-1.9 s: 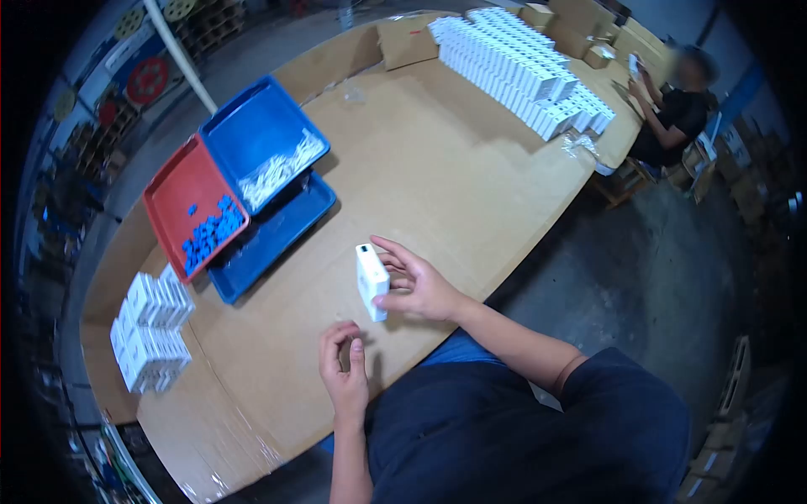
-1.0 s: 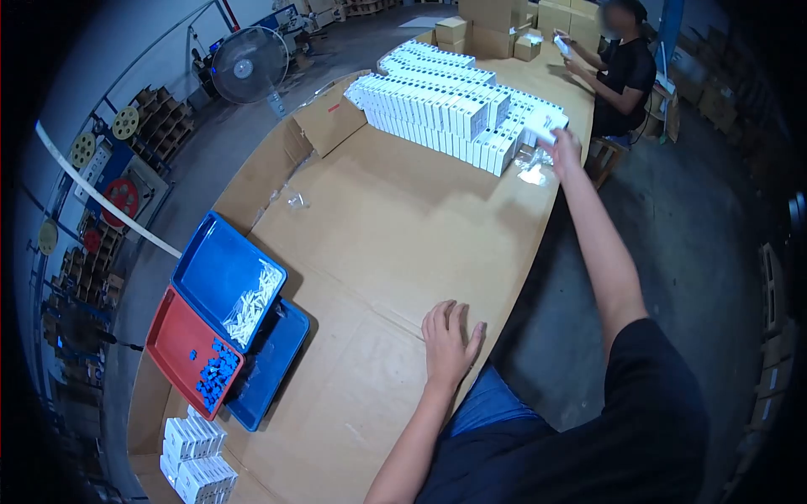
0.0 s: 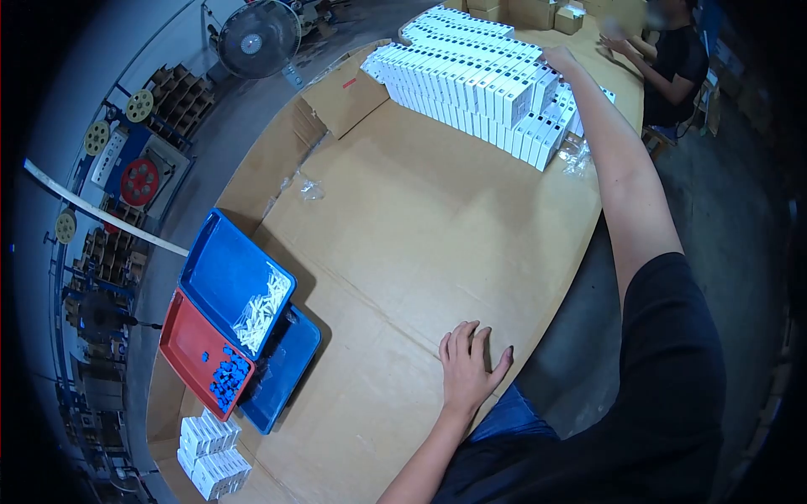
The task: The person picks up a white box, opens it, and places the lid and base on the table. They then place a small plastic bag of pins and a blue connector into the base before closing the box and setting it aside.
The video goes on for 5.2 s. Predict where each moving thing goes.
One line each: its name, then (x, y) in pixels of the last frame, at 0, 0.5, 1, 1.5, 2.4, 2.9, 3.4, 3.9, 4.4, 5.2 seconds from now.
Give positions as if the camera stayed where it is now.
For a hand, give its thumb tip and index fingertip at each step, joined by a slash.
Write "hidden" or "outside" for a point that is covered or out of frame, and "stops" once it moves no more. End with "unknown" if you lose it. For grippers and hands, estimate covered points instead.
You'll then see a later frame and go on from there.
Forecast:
white box lid with logo: hidden hidden hidden hidden hidden hidden (202, 431) (202, 431) (182, 416) (160, 390)
white plastic box base: hidden hidden hidden hidden hidden hidden (203, 432) (203, 432) (183, 417) (161, 391)
left hand: (509, 351)/(487, 331) (509, 352)/(487, 332) (507, 357)/(486, 340) (459, 436)/(456, 434) outside (312, 503)/(308, 500) (297, 496)/(300, 495) (300, 491)/(303, 490) (298, 500)/(300, 498) (309, 503)/(304, 501)
right hand: (537, 51)/(540, 61) (556, 81)/(557, 85) (558, 98)/(557, 96) (509, 361)/(514, 361) (174, 408)/(167, 396) (177, 411)/(175, 406) (195, 434)/(197, 423) (204, 440)/(199, 430) (179, 420)/(177, 410) (151, 392)/(154, 382)

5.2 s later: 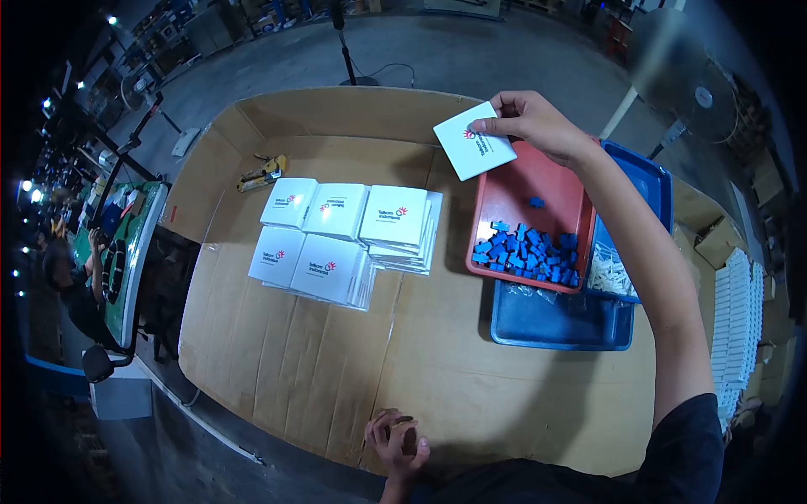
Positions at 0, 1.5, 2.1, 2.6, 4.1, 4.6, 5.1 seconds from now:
white box lid with logo: (474, 140) (593, 489) outside (587, 478) (570, 443) (569, 444) (569, 452)
white plastic box base: (474, 144) (584, 490) outside (581, 478) (563, 443) (560, 445) (561, 453)
left hand: (427, 439)/(415, 427) (593, 482)/(601, 468) (592, 503)/(598, 483) (587, 469)/(590, 455) (576, 451)/(570, 409) (572, 459)/(562, 411) (586, 490)/(564, 417)
right hand: (476, 125)/(481, 123) outside/(621, 474) outside/(606, 497) outside/(603, 466) (565, 463)/(579, 437) (567, 468)/(574, 441) (568, 463)/(564, 428)

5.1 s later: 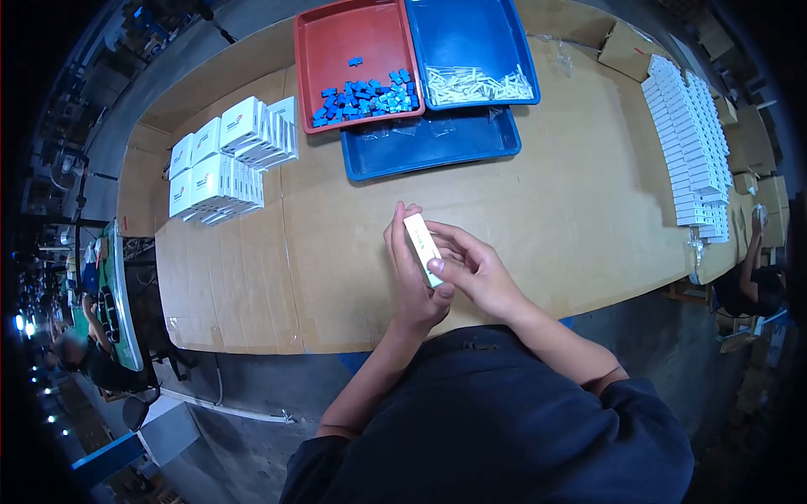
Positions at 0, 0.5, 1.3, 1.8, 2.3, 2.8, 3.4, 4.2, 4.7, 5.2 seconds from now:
white box lid with logo: (430, 248) (428, 257) (428, 224) (460, 253) (466, 265) (431, 243) (440, 246) (458, 305) (484, 351) (466, 305)
white plastic box base: (421, 251) (419, 258) (415, 227) (443, 257) (444, 268) (414, 245) (427, 245) (449, 307) (467, 355) (452, 309)
left hand: (453, 284)/(397, 206) (422, 298)/(403, 216) (427, 255)/(400, 196) (417, 231)/(463, 220) (423, 240)/(469, 229) (417, 242)/(417, 213) (420, 239)/(438, 228) (454, 311)/(432, 255) (476, 397)/(449, 307) (478, 356)/(427, 262)
right hand: (431, 260)/(424, 227) (430, 272)/(422, 229) (450, 252)/(441, 216) (447, 295)/(450, 228) (449, 311)/(457, 240) (454, 276)/(441, 231) (454, 275)/(452, 240) (466, 337)/(465, 287) (482, 383)/(486, 339) (473, 318)/(454, 278)

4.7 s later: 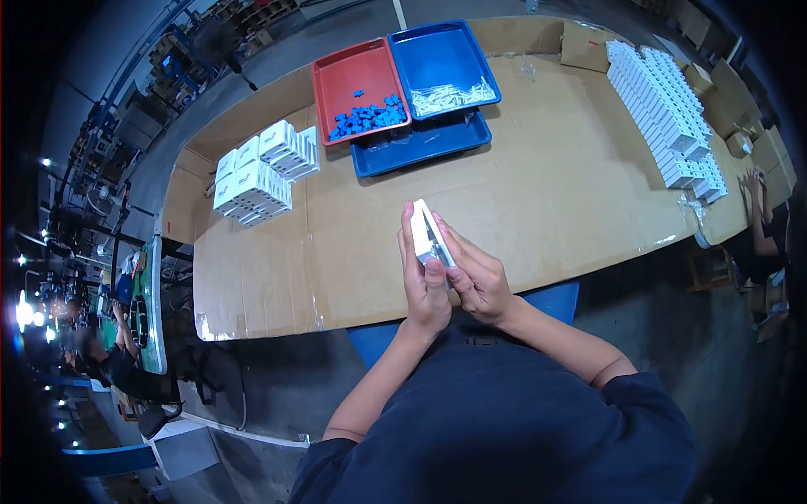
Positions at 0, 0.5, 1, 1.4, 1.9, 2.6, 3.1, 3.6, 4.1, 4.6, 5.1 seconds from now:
white box lid with logo: (438, 233) (428, 215) (415, 192) (414, 187) (415, 189) (418, 185) (424, 188) (439, 196) (427, 195) (422, 194) (435, 200)
white plastic box base: (424, 237) (417, 218) (405, 193) (405, 190) (405, 191) (411, 187) (409, 188) (429, 197) (419, 196) (413, 196) (422, 204)
left hand: (429, 261)/(409, 207) (435, 241)/(396, 187) (391, 192)/(396, 168) (395, 189)/(399, 165) (395, 186)/(402, 168) (401, 190)/(405, 173) (391, 185)/(395, 157) (435, 199)/(417, 168) (413, 196)/(413, 174) (406, 197)/(405, 171) (406, 189)/(436, 186)
right hand: (445, 271)/(440, 226) (434, 223)/(424, 207) (418, 228)/(417, 192) (420, 219)/(417, 188) (419, 212)/(419, 182) (424, 203)/(421, 175) (445, 183)/(432, 180) (450, 184)/(432, 192) (425, 203)/(423, 184) (426, 198)/(419, 183) (428, 227)/(424, 174)

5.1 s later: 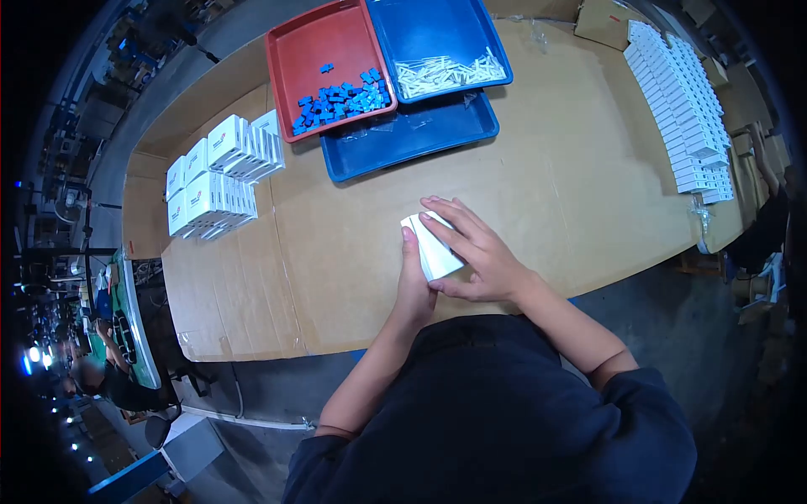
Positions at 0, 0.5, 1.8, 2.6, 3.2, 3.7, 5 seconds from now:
white box lid with logo: (440, 244) (447, 253) (433, 229) (436, 225) (423, 228) (432, 232) (414, 251)
white plastic box base: (422, 249) (427, 257) (424, 232) (428, 232) (411, 231) (417, 242) (404, 255)
left hand: (401, 228)/(437, 213) (407, 233)/(448, 223) (425, 230)/(435, 219) (440, 256)/(406, 195) (395, 237)/(407, 196) (401, 246)/(412, 201) (406, 285)/(391, 218)
right hand: (432, 283)/(426, 213) (438, 295)/(435, 225) (446, 254)/(440, 222) (449, 225)/(434, 221) (426, 266)/(424, 220) (438, 264)/(435, 223) (417, 263)/(408, 229)

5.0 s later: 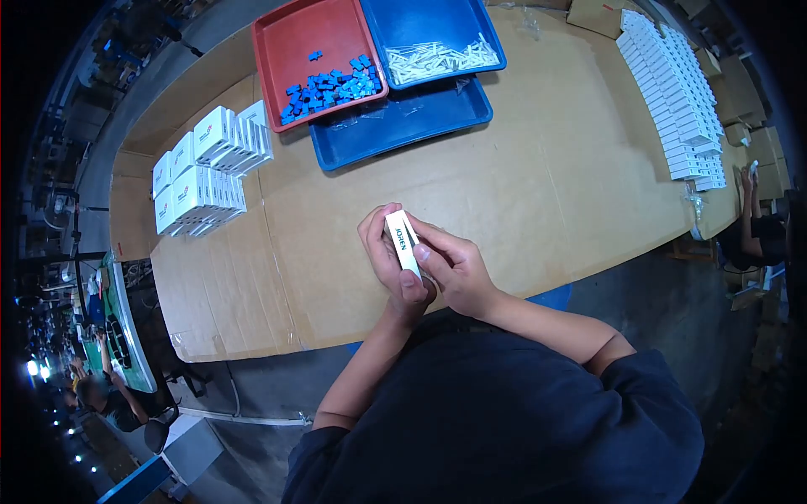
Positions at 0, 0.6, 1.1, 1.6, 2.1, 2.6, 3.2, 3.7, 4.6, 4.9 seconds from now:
white box lid with logo: (412, 239) (405, 230) (428, 255) (426, 225) (417, 222) (439, 214) (455, 199) (462, 228) (463, 213) (463, 213)
white plastic box base: (402, 243) (390, 229) (414, 259) (414, 229) (405, 226) (413, 235) (405, 246) (415, 266) (398, 239) (398, 239)
left hand: (407, 275)/(387, 206) (387, 244)/(383, 198) (387, 234)/(429, 225) (420, 238)/(417, 211) (405, 226)/(411, 208) (411, 232)/(415, 211) (429, 262)/(388, 226) (426, 291)/(401, 251) (411, 262)/(387, 224) (409, 262)/(384, 225)
right hand: (415, 252)/(404, 216) (419, 245)/(416, 207) (417, 293)/(410, 228) (439, 214)/(413, 198) (432, 252)/(419, 217) (446, 240)/(437, 214) (468, 190)/(462, 191) (466, 251)/(460, 224) (461, 146)/(460, 132) (451, 100)/(455, 94)

